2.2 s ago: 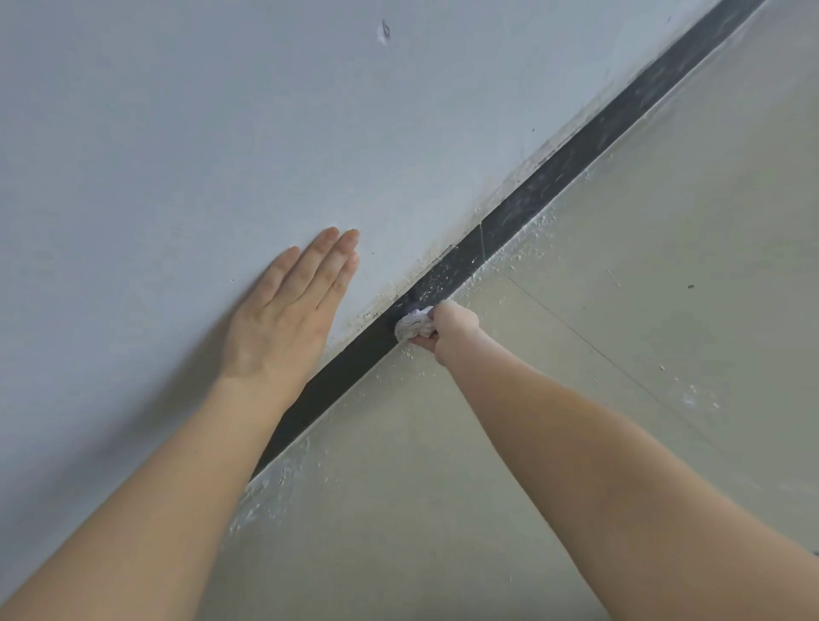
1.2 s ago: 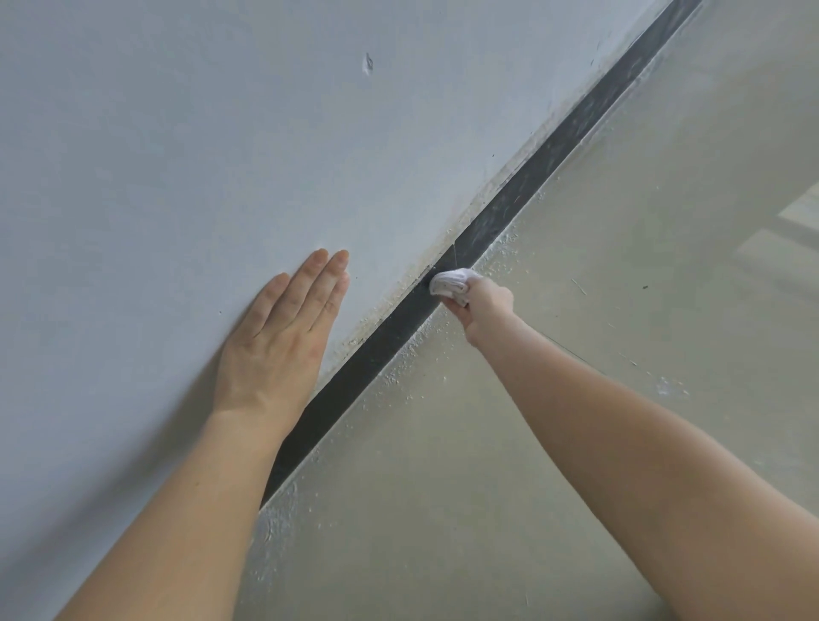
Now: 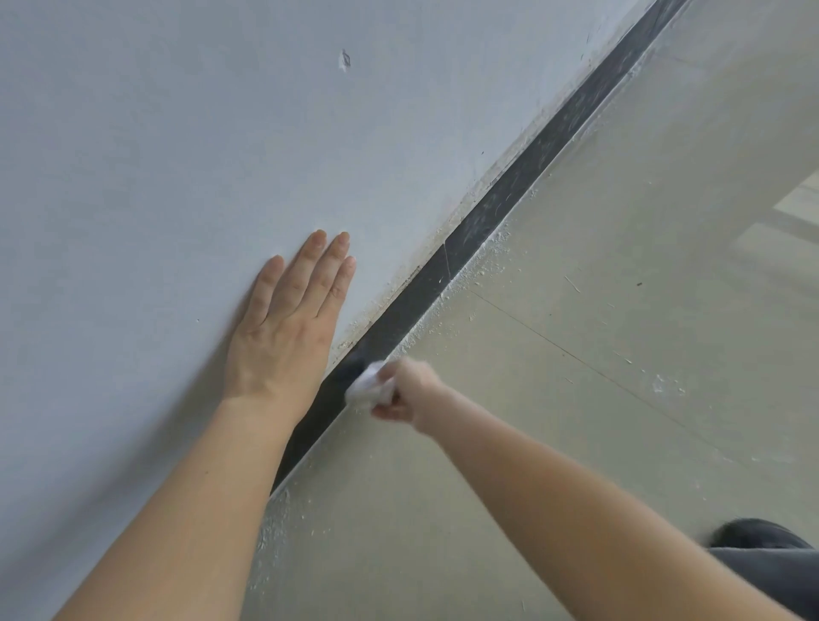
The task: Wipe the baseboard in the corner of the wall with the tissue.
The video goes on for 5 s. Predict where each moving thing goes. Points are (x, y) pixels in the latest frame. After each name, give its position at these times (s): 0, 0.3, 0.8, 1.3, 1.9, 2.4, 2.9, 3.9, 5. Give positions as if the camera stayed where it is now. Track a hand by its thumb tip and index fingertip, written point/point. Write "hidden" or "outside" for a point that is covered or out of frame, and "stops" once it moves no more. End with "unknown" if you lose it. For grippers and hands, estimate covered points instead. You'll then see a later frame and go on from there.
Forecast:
folded white tissue: (369, 385) (353, 392) (454, 299) (446, 257) (483, 323) (447, 270) (503, 241) (425, 325) (520, 194)
left hand: (304, 317)/(349, 250) (302, 314)/(346, 253) (297, 321)/(346, 248) (359, 274)/(389, 206) (424, 209)/(449, 146) (437, 173)/(463, 122) (470, 136)/(503, 90) (465, 137)/(498, 85) (482, 133)/(499, 90)
right hand: (380, 381)/(377, 376) (364, 379)/(362, 375) (457, 298)/(450, 294) (461, 256)/(449, 255) (489, 311)/(486, 316) (452, 266)/(446, 257) (508, 239)/(509, 232) (433, 321)/(428, 319) (534, 183)/(524, 186)

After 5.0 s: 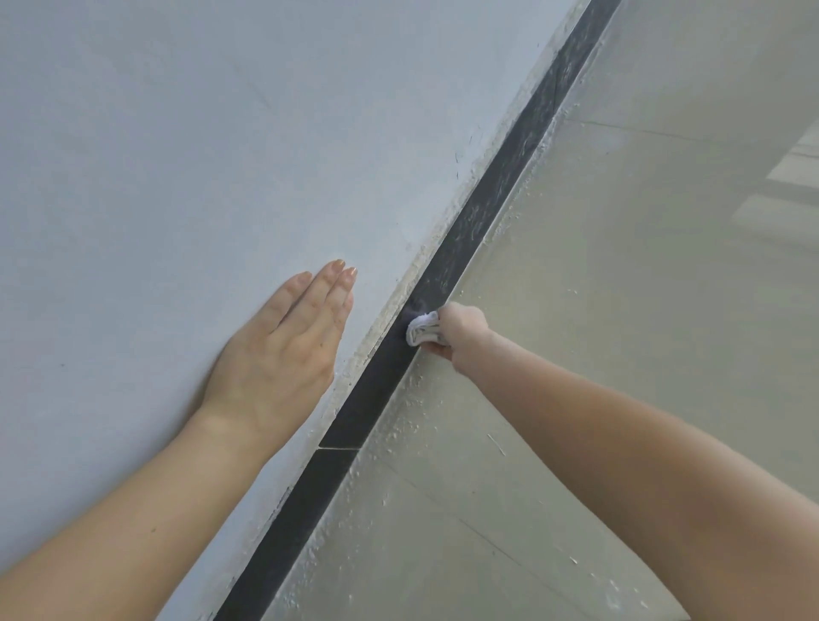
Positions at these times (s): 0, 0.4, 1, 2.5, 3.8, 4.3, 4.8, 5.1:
folded white tissue: (426, 329) (421, 364) (461, 292) (482, 230) (561, 45) (618, 107) (483, 274) (485, 224)
left hand: (320, 336)/(334, 276) (334, 325)/(347, 262) (332, 323)/(347, 261) (394, 232)/(411, 185) (450, 194)/(453, 132) (481, 120)/(491, 76) (459, 132)/(473, 99) (448, 166)/(474, 100)
right hand: (436, 319)/(433, 313) (434, 352)/(429, 356) (476, 286)/(469, 287) (495, 224)/(488, 223) (567, 17)/(557, 29) (623, 89)/(613, 104) (493, 257)/(484, 277) (493, 228)/(480, 224)

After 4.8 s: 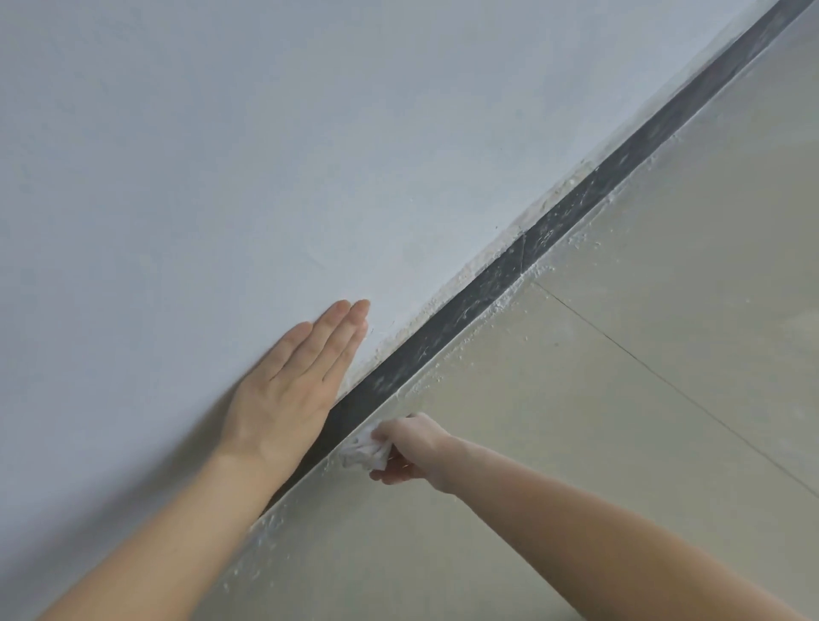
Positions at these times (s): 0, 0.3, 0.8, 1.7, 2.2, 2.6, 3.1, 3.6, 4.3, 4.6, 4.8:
folded white tissue: (366, 449) (384, 398) (387, 434) (383, 428) (361, 418) (486, 318) (442, 348) (491, 323) (525, 287) (458, 320) (530, 253)
left hand: (308, 378)/(357, 322) (322, 372)/(363, 317) (321, 366)/(365, 313) (315, 365)/(366, 313) (315, 367)/(364, 314) (352, 371)/(381, 315) (377, 344)/(403, 288) (380, 348)/(402, 292) (382, 345)/(403, 288) (376, 350)/(401, 292) (376, 349)/(398, 291)
right hand: (378, 439)/(373, 445) (392, 404)/(377, 398) (400, 430)/(390, 430) (394, 427)/(384, 419) (373, 425)/(358, 416) (492, 328)/(483, 320) (454, 343)/(449, 339) (500, 322)/(498, 322) (536, 284)/(525, 284) (468, 310)/(455, 313) (536, 253)/(522, 248)

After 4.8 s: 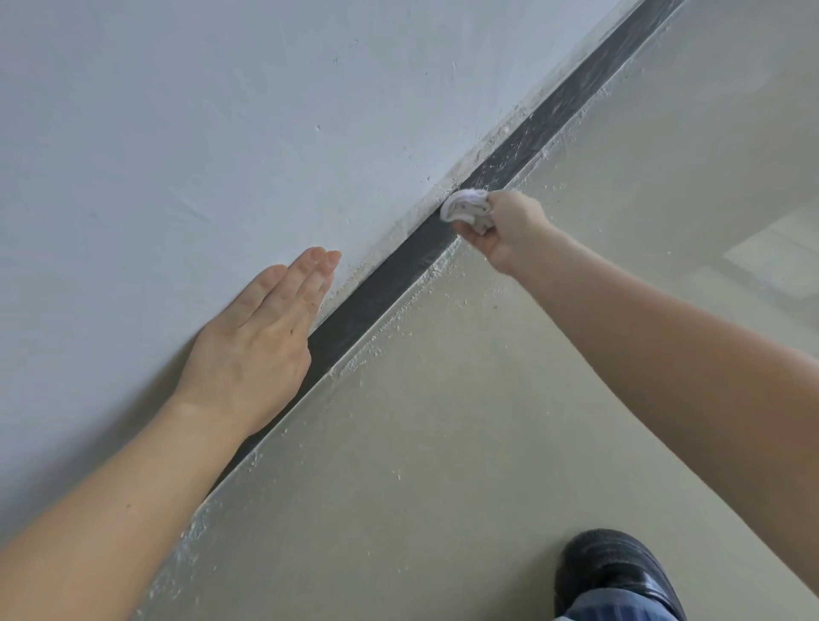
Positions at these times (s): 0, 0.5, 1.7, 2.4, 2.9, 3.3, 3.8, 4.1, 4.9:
folded white tissue: (467, 209) (381, 318) (476, 216) (446, 247) (524, 186) (474, 199) (485, 219) (494, 175) (526, 143)
left hand: (296, 322)/(318, 252) (296, 324)/(318, 255) (371, 246)/(397, 180) unknown
right hand: (473, 208)/(458, 203) (389, 317)/(383, 310) (490, 204)/(485, 206) (455, 243)/(446, 244) (537, 175)/(523, 187) (483, 202)/(473, 199) (496, 211)/(484, 218) (508, 161)/(492, 166) (537, 140)/(521, 140)

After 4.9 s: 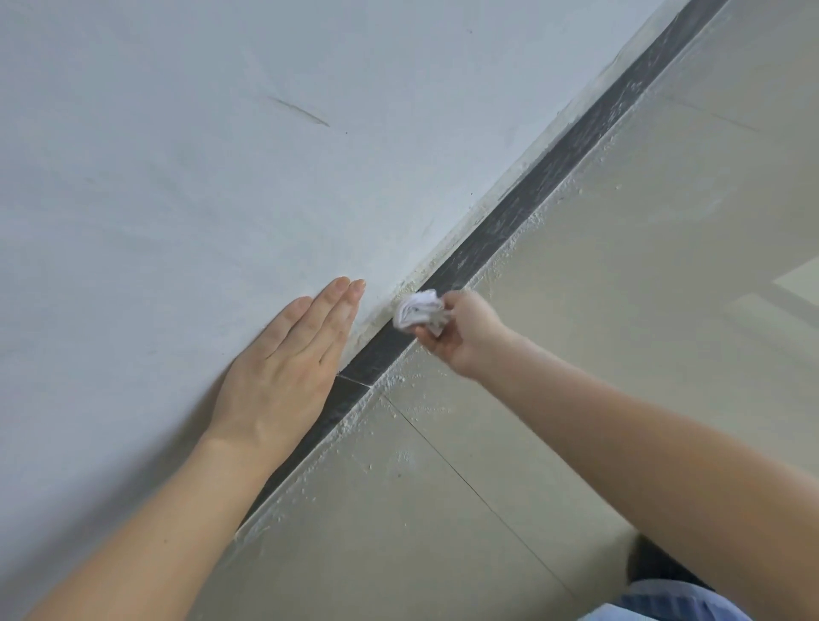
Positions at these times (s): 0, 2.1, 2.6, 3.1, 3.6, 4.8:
folded white tissue: (421, 312) (560, 206) (465, 270) (545, 207) (437, 291) (550, 181)
left hand: (317, 346)/(351, 288) (425, 257)/(432, 184) (424, 260)/(435, 186) (421, 263)/(433, 189) (397, 267)/(430, 197) (514, 166)/(525, 96)
right hand: (433, 309)/(415, 310) (571, 208)/(563, 203) (474, 271)/(464, 266) (550, 224)/(538, 214) (446, 290)/(432, 287) (566, 171)/(555, 175)

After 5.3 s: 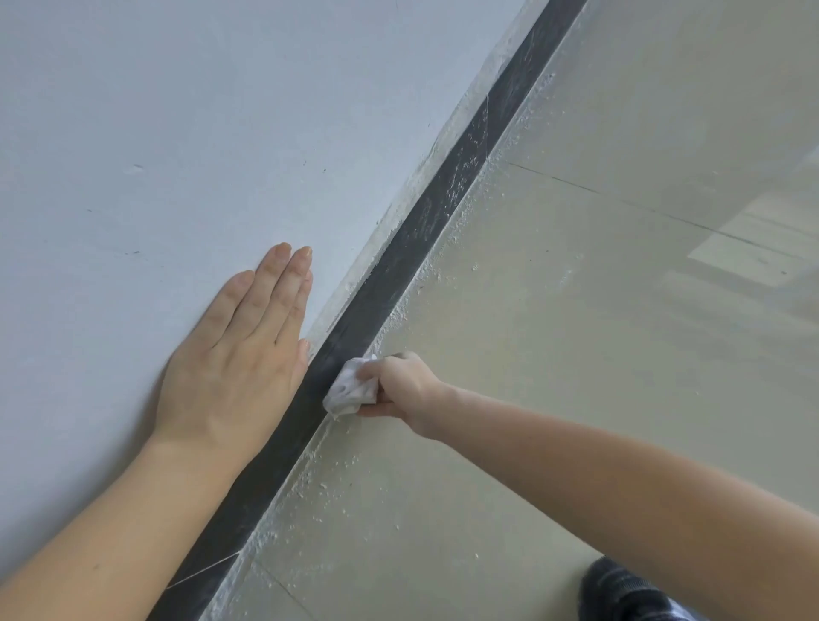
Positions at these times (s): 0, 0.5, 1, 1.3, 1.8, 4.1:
folded white tissue: (351, 387) (436, 248) (372, 363) (400, 294) (375, 318) (495, 210)
left hand: (308, 323)/(299, 247) (307, 323)/(297, 246) (305, 323)/(297, 247) (304, 324)/(297, 248) (331, 268)/(342, 196) (466, 52)/outside
right hand: (360, 375)/(358, 375) (445, 246)/(447, 238) (380, 353)/(371, 353) (411, 291)/(398, 282) (389, 312)/(371, 319) (509, 198)/(515, 198)

